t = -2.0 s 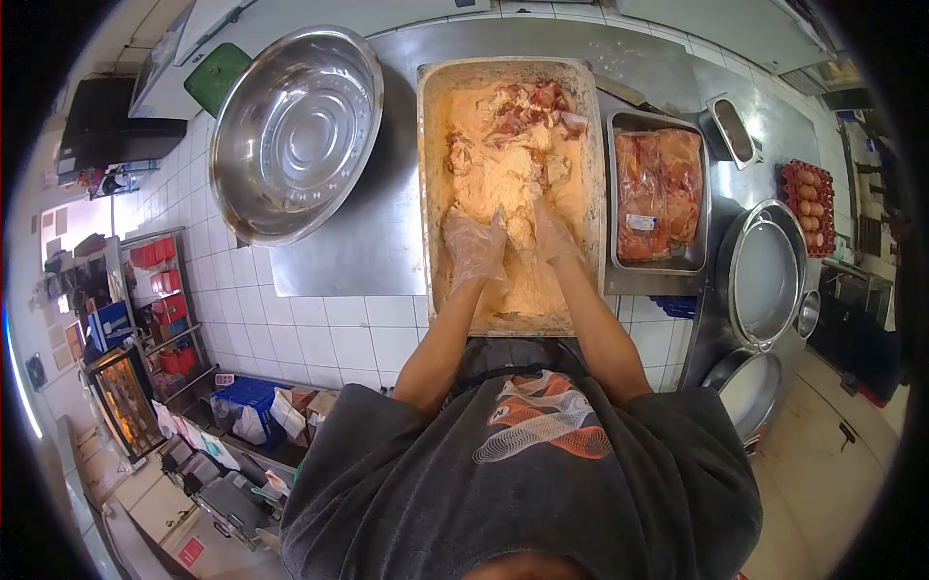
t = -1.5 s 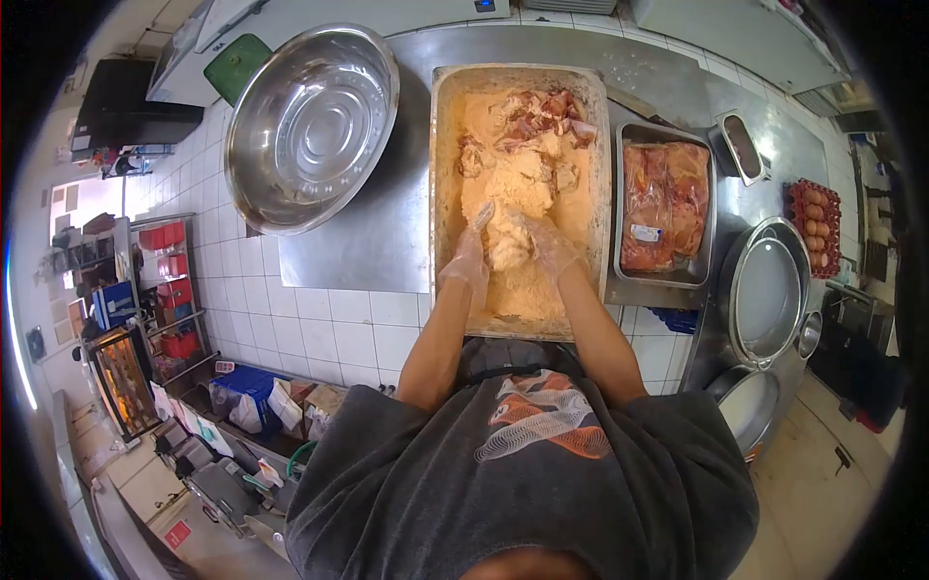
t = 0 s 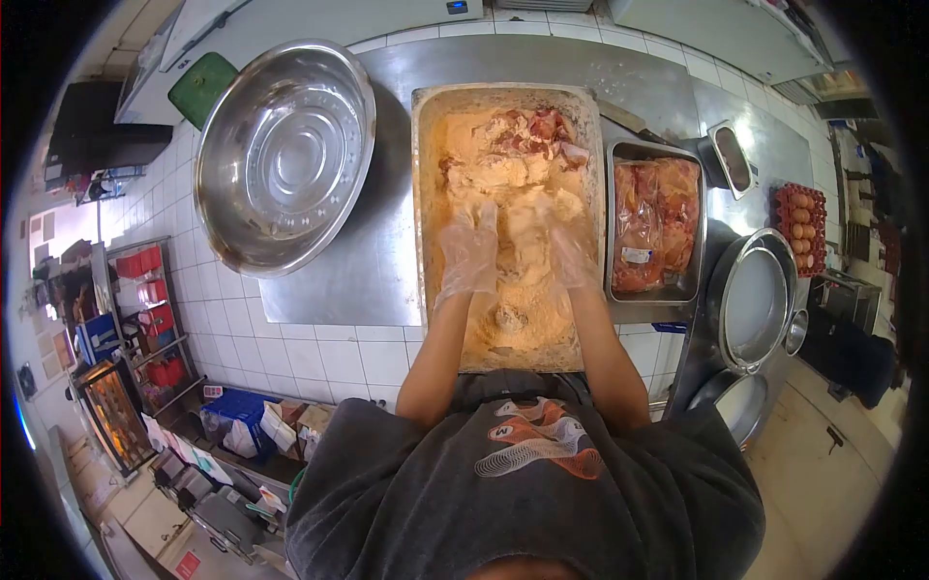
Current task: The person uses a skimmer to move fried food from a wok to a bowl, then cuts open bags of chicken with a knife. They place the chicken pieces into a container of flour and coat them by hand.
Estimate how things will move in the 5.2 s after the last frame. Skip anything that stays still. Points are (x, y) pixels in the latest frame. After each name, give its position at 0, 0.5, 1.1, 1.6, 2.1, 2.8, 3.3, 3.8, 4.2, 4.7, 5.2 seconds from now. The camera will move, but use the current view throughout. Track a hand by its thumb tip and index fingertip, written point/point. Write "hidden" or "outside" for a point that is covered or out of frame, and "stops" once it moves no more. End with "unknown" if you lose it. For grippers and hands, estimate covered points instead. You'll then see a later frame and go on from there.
flour-coated chicken pieces: (517, 200) (524, 168) (512, 186) (502, 229) (502, 200) (514, 187) (508, 163) (511, 149) (509, 160) (516, 196) (516, 238)
left hand: (496, 205)/(468, 207) (525, 114)/(498, 127) (515, 171)/(501, 171) (473, 230)/(436, 221) (460, 197)/(460, 217) (480, 161)/(485, 170) (477, 160)/(441, 171) (487, 124)/(472, 140) (485, 140)/(482, 147) (502, 181)/(484, 163) (506, 254)/(487, 262)
right hand: (541, 206)/(543, 207) (565, 145)/(549, 144) (549, 185)/(526, 183) (559, 210)/(549, 208) (531, 124)/(563, 128) (550, 144)/(536, 155) (534, 136)/(556, 150) (521, 104)/(523, 111) (514, 126)/(515, 129) (544, 177)/(530, 181) (552, 233)/(543, 248)

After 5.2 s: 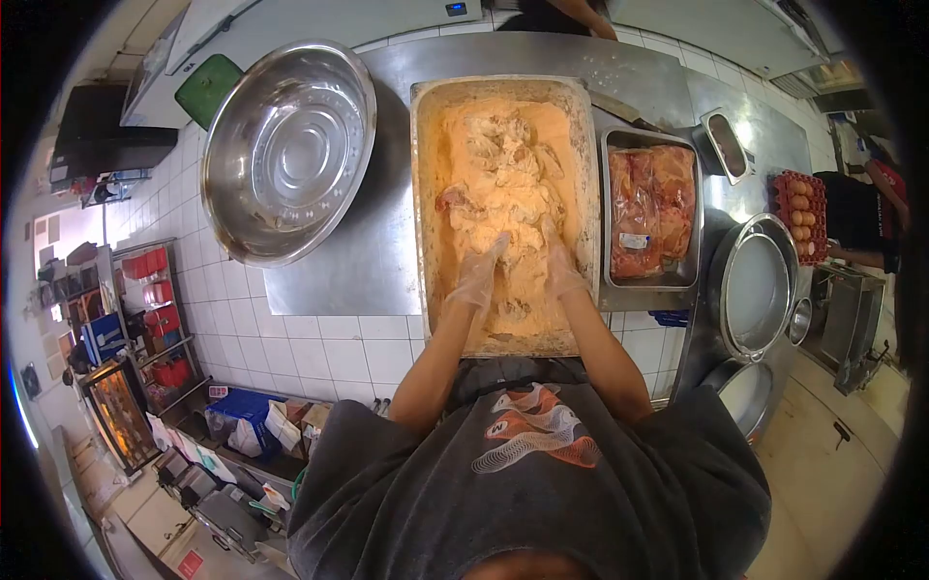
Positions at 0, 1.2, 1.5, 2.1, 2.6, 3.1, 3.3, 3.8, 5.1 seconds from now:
flour-coated chicken pieces: (514, 225) (495, 180) (506, 168) (508, 169) (500, 191) (501, 183) (497, 170) (520, 242) (522, 209)
left hand: (503, 238)/(485, 249) (451, 178)/(460, 184) (477, 144)/(483, 145) (487, 167)/(463, 153) (465, 204)/(474, 224) (454, 154)/(471, 153) (454, 156)/(472, 152) (504, 285)/(476, 291) (488, 202)/(450, 213)
right hand: (548, 218)/(541, 236) (521, 116)/(545, 127) (524, 95)/(517, 116) (527, 153)/(542, 152) (467, 135)/(489, 121) (482, 113)/(487, 129) (506, 109)/(507, 125) (546, 262)/(556, 255) (576, 228)/(558, 225)

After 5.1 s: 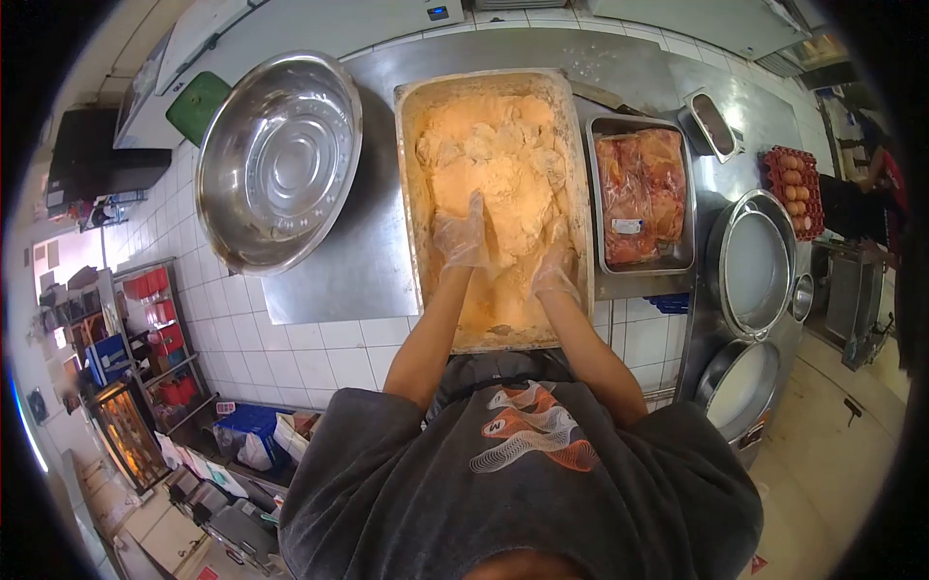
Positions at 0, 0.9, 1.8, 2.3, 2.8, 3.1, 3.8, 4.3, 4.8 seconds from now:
flour-coated chicken pieces: (511, 200) (502, 188) (506, 194) (505, 227) (515, 210) (518, 196) (512, 183) (503, 194) (511, 217)
left hand: (477, 196)/(441, 211) (477, 194)/(462, 183) (489, 181)/(481, 185) (496, 192)/(505, 194) (498, 202)/(464, 185) (517, 200)/(516, 195) (504, 213)/(520, 201) (502, 221)/(507, 219) (497, 242)/(502, 233)
right hand: (566, 214)/(548, 213) (515, 177)/(522, 188) (521, 160)/(537, 178) (528, 215)/(524, 217) (547, 190)/(534, 189) (536, 189)/(527, 193) unknown

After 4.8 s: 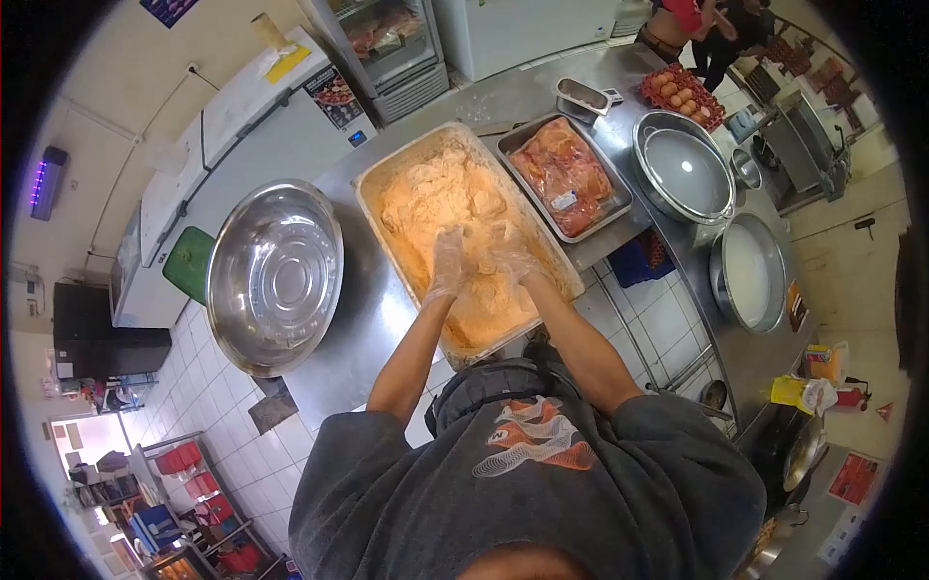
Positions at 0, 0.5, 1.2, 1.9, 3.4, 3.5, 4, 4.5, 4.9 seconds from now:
flour-coated chicken pieces: (473, 239) (466, 242) (456, 221) (465, 222) stops
left hand: (466, 247)/(466, 239) (470, 257)/(459, 240) (485, 300)/(488, 310) (468, 296)/(458, 296) (686, 322)/(681, 313) (695, 331)/(690, 325) (643, 305)/(625, 316) (495, 292)/(481, 279) (483, 273)/(451, 274)
right hand: (488, 245)/(494, 245) (502, 239)/(481, 231) (499, 221)/(476, 205) (496, 255)/(515, 235) (700, 496)/(704, 493) (698, 495)/(701, 493) (708, 492)/(713, 485) (681, 322)/(674, 300) (508, 241)/(521, 230)

